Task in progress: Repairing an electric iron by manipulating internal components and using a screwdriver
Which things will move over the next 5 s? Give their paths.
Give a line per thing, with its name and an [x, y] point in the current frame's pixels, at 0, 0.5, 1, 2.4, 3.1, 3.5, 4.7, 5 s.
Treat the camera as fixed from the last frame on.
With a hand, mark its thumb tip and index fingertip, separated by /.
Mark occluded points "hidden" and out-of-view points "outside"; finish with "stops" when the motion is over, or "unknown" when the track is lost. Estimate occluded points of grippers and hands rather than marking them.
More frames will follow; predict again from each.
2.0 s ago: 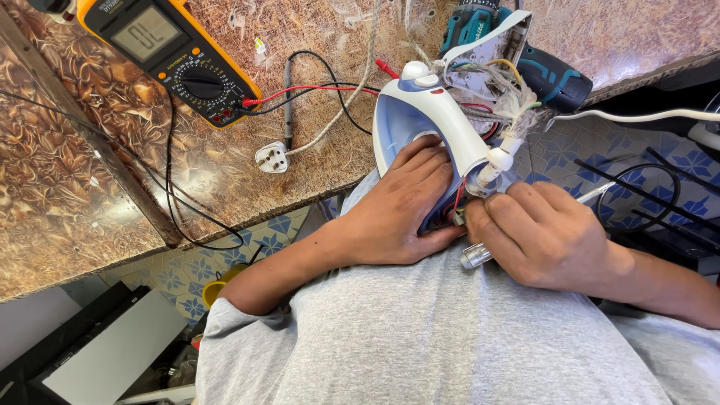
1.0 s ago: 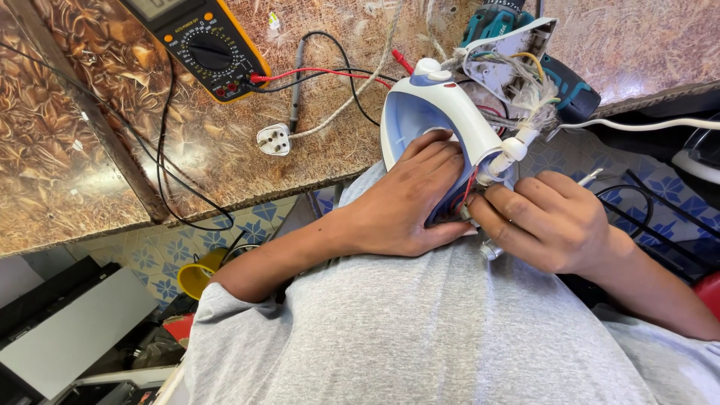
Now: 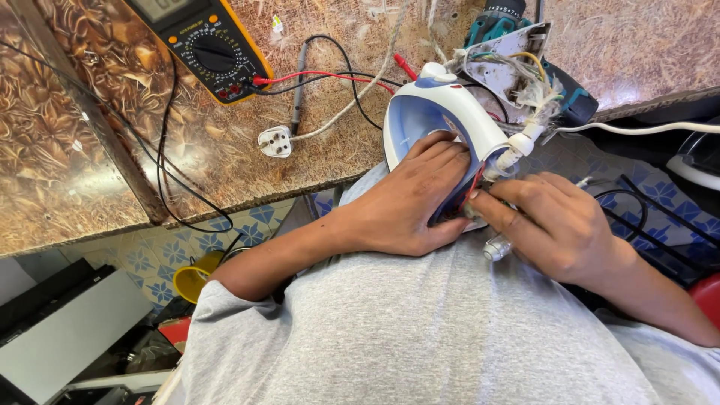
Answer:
blue and white electric iron: [446, 139] [447, 141] [458, 155] [460, 133] [459, 136] [450, 131] [452, 139] [450, 143]
clear-handled tester screwdriver: [504, 242] [532, 236] [633, 267] [572, 176] [566, 178] [528, 171] [514, 169] [521, 195]
left hand: [470, 222]/[468, 188] [470, 222]/[464, 184] [472, 208]/[475, 150] [459, 127]/[474, 129] [457, 133]/[455, 149] [453, 134]/[466, 138] [454, 142]/[470, 140] [441, 170]/[474, 137]
right hand: [497, 220]/[476, 198] [492, 218]/[493, 204] [676, 309]/[603, 239] [551, 184]/[571, 184] [543, 189]/[589, 157] [524, 195]/[548, 169] [511, 191]/[528, 157] [494, 222]/[535, 179]

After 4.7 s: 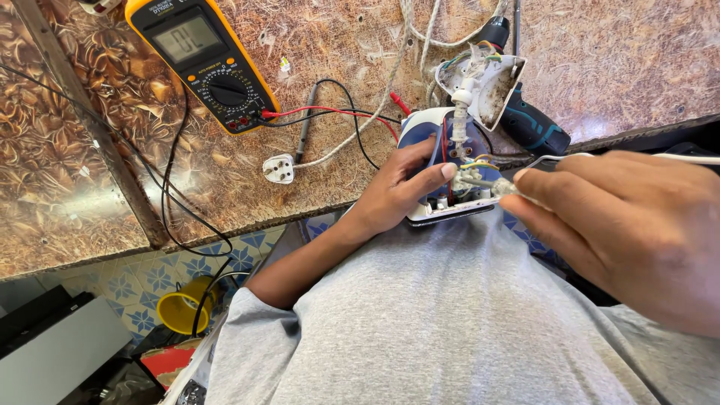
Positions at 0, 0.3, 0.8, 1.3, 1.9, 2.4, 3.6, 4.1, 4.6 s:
blue and white electric iron: [450, 164] [448, 168] [448, 168] [444, 166] [445, 170] [448, 171] [453, 181] stops
clear-handled tester screwdriver: [509, 190] [515, 212] [497, 206] [492, 202] [488, 204] [511, 208] [509, 218] [491, 212] hidden
left hand: [453, 167]/[466, 165] [441, 191]/[469, 163] [450, 184]/[470, 166] [449, 182]/[472, 157] [449, 184]/[466, 168] [449, 185]/[467, 172] [455, 194]/[474, 179] [454, 198]/[470, 186] [454, 196]/[476, 179]
right hand: [507, 208]/[520, 180] [493, 236]/[527, 198] [483, 226]/[518, 219] [474, 230]/[506, 204] [484, 245]/[495, 204] [522, 223]/[499, 214] [507, 233]/[536, 228] [553, 237]/[543, 230] [539, 235]/[497, 193]

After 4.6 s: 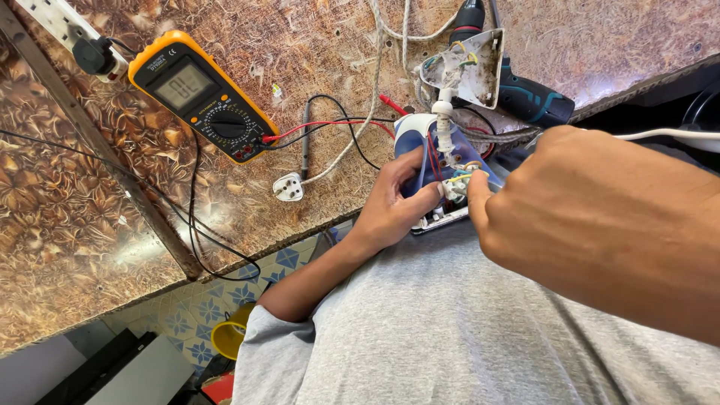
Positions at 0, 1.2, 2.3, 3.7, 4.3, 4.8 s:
blue and white electric iron: [439, 171] [439, 168] [435, 167] [428, 159] [408, 162] [423, 162]
clear-handled tester screwdriver: hidden [469, 191] [498, 194] hidden [478, 223] [505, 194]
left hand: [442, 185]/[462, 164] [444, 183]/[457, 160] [436, 179]/[451, 148] [463, 190]/[451, 165] [454, 202]/[422, 184] [449, 196]/[449, 157]
right hand: [531, 209]/[482, 174] [515, 214]/[536, 226] [522, 210]/[528, 199] [475, 220]/[518, 212] [487, 259]/[476, 206] [508, 215]/[498, 175]

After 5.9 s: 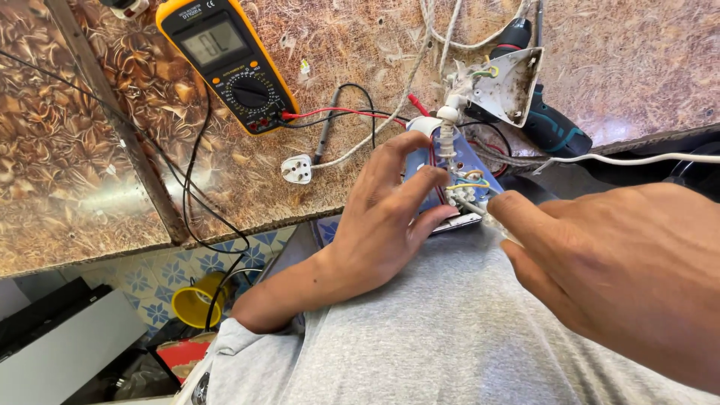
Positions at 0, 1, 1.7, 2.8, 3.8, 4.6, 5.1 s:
clear-handled tester screwdriver: [497, 225] [481, 221] [482, 216] [491, 219] [479, 214] [527, 227] [500, 217]
left hand: [456, 210]/[446, 183] [463, 207]/[452, 200] [461, 203]/[452, 199] [461, 207]/[455, 198] [464, 211]/[460, 204] [474, 204]/[470, 204] [474, 204]/[467, 204]
right hand: [508, 253]/[531, 236] [485, 269]/[490, 229] [501, 245]/[483, 225] [504, 237]/[500, 228] [498, 249]/[486, 209] [517, 241]/[513, 212] [509, 242]/[530, 229]

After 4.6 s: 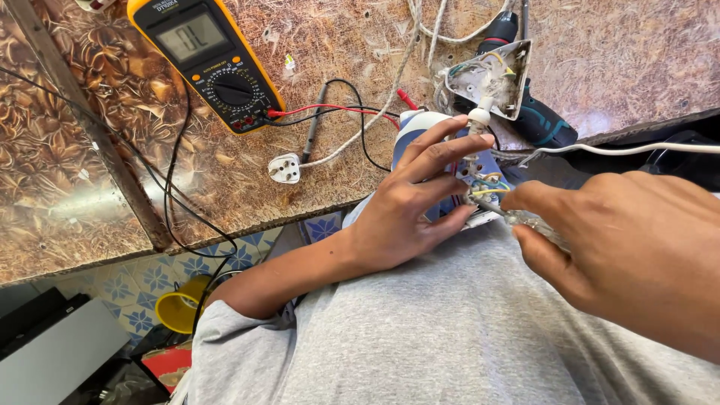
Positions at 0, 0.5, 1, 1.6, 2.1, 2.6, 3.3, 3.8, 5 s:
clear-handled tester screwdriver: [526, 222] [500, 213] [486, 208] [512, 212] [513, 218] [501, 214] [484, 206] [478, 204] [488, 214]
right hand: [518, 236]/[512, 207] [510, 237]/[529, 224] [549, 242]/[513, 204] [575, 193]/[492, 185] [513, 232]/[579, 244] [503, 234]/[550, 235] [549, 221]/[543, 201] [568, 181]/[529, 186] [486, 250]/[510, 230]

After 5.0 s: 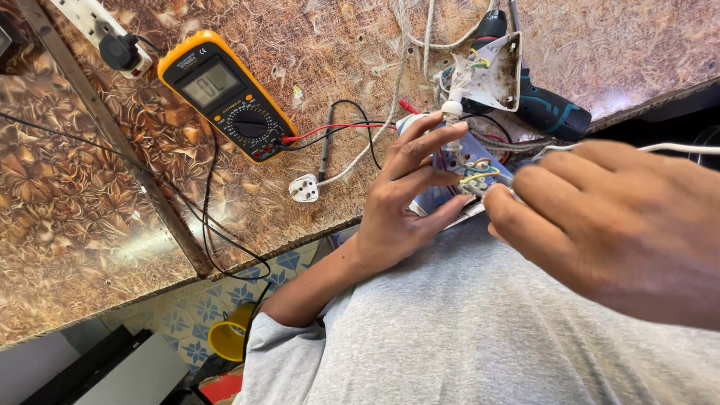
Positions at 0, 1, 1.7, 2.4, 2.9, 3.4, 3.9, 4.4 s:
blue and white electric iron: [453, 169] [466, 160] [468, 163] [467, 164] [461, 169] [445, 169] [444, 172] [444, 154]
clear-handled tester screwdriver: [486, 194] [503, 185] [506, 192] [526, 202] [633, 220] [499, 206] [525, 176] [517, 220]
left hand: [468, 195]/[463, 187] [482, 186]/[476, 181] [481, 190]/[475, 184] [484, 195]/[477, 188] [473, 206]/[467, 193] [463, 216]/[454, 197] [467, 220]/[446, 204] [455, 225]/[447, 212]
right hand: [489, 228]/[511, 207] [520, 214]/[508, 193] [489, 234]/[535, 188] [524, 214]/[518, 208] [591, 242]/[592, 205] [490, 215]/[481, 203] [501, 186]/[499, 188] [485, 226]/[472, 208]

